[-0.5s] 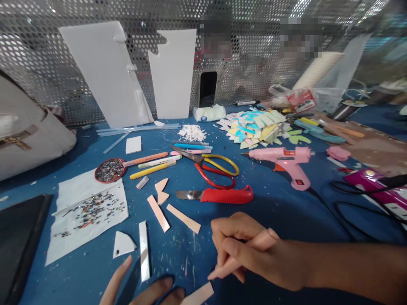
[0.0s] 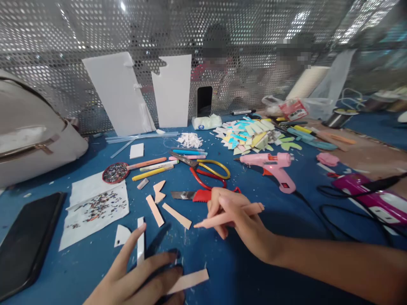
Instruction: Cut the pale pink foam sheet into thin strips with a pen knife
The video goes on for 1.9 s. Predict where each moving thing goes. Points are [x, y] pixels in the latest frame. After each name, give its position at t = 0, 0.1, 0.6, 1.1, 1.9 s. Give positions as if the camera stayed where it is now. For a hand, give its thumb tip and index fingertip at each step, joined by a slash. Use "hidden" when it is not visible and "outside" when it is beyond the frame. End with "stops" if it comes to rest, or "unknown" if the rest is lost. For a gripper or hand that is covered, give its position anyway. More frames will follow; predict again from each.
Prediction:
peach pink marker pen: [229, 216] [229, 213] [233, 214] [227, 251] [220, 256]
pale pink foam strip: hidden [192, 286] [187, 263] [184, 260] [184, 260]
glossy white foam strip: [141, 241] [141, 241] [141, 242] [141, 243] [152, 263]
right hand: [217, 193]/[214, 224] [218, 190]/[215, 219] [223, 189]/[219, 215] [205, 237]/[213, 254] [200, 254]/[213, 262]

